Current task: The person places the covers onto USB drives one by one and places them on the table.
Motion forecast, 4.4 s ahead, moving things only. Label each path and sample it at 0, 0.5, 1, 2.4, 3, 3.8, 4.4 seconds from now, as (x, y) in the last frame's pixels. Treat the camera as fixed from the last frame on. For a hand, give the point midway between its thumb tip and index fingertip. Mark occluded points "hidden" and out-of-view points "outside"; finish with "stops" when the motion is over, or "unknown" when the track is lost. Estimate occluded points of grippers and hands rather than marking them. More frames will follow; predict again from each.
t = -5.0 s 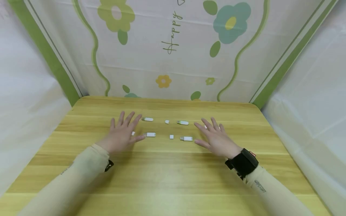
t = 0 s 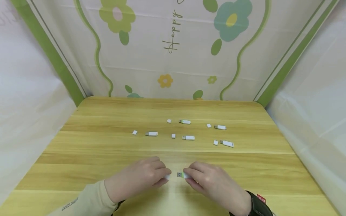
white USB drive with green band: (185, 175) (182, 177) (181, 176) (181, 168) (182, 163) (178, 163) (175, 165)
small white USB cap: (168, 176) (170, 177) (171, 176) (172, 167) (174, 163) (172, 162) (169, 165)
left hand: (165, 179) (167, 178) (169, 179) (172, 171) (174, 165) (171, 165) (167, 168)
right hand: (185, 178) (182, 180) (180, 180) (182, 172) (182, 165) (179, 165) (175, 168)

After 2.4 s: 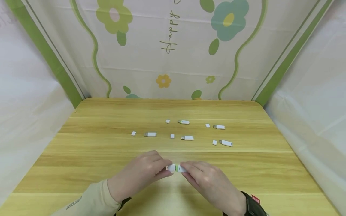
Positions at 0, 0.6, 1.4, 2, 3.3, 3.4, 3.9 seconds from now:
white USB drive with green band: (180, 169) (180, 164) (177, 163) (174, 165) (153, 118) (152, 117) (149, 115)
small white USB cap: (171, 168) (173, 163) (171, 163) (168, 165) (148, 119) (147, 118) (144, 115)
left hand: (171, 172) (172, 166) (170, 166) (166, 169) (147, 123) (146, 121) (143, 119)
right hand: (181, 172) (180, 166) (177, 166) (174, 169) (153, 121) (152, 119) (149, 117)

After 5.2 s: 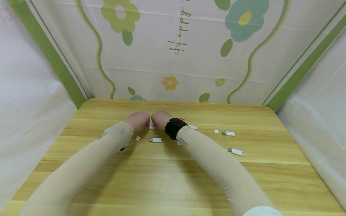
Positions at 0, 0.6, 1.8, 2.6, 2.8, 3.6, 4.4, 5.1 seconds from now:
small white USB cap: (150, 127) (149, 129) (148, 134) stops
left hand: (147, 129) (146, 127) (147, 132) (171, 130) (174, 130) stops
right hand: (156, 127) (156, 127) (168, 122) (196, 130) (194, 131) (191, 131) stops

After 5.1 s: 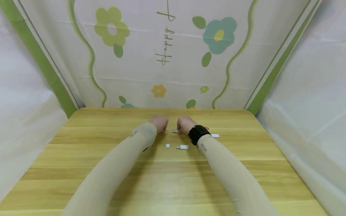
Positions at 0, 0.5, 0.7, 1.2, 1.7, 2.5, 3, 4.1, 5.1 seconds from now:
white USB drive with green band: (177, 131) (176, 131) (176, 131) (177, 131) (180, 129) (185, 156) (185, 174) (177, 181) (177, 178)
small white USB cap: (165, 131) (165, 132) hidden hidden hidden (164, 151) (165, 172) (168, 180) (170, 178)
left hand: (164, 133) (164, 134) (163, 133) (164, 134) (164, 133) (163, 154) (160, 175) (161, 182) (165, 182)
right hand: (178, 133) (177, 134) (177, 134) (177, 134) (182, 132) (186, 159) (186, 178) (177, 184) (175, 181)

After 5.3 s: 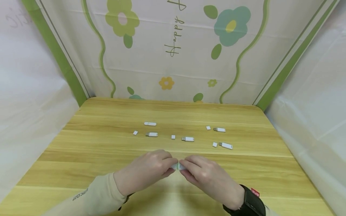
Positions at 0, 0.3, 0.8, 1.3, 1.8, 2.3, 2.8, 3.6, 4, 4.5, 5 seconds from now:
white USB drive with green band: (182, 167) (182, 164) (181, 163) (182, 162) (181, 162) (180, 161) (180, 160) (182, 134) (182, 125) (180, 119) (180, 118)
small white USB cap: (175, 167) (175, 163) (174, 163) (175, 162) (176, 162) (175, 161) (175, 160) (176, 134) (177, 125) (176, 119) (177, 118)
left hand: (172, 169) (174, 165) (171, 167) (171, 165) (170, 165) (170, 164) (170, 163) (175, 140) (175, 130) (175, 123) (175, 121)
right hand: (180, 169) (181, 166) (180, 166) (181, 163) (180, 163) (180, 163) (181, 162) (181, 138) (181, 128) (181, 123) (180, 120)

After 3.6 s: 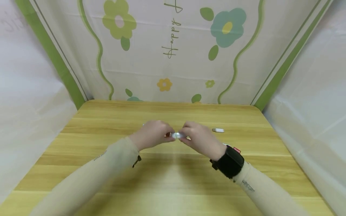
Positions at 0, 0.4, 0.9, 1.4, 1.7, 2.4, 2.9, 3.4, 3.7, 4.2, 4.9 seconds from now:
white USB drive with green band: (180, 135) (180, 126) (178, 120) (178, 119) (178, 120) (177, 122) (175, 125) stops
small white USB cap: (174, 135) (175, 126) (175, 120) (175, 119) (175, 120) (175, 122) (172, 125) stops
left hand: (173, 141) (173, 131) (174, 125) (173, 123) (173, 123) (172, 124) (171, 126) stops
right hand: (179, 139) (180, 129) (179, 124) (179, 121) (178, 122) (177, 125) (176, 128) stops

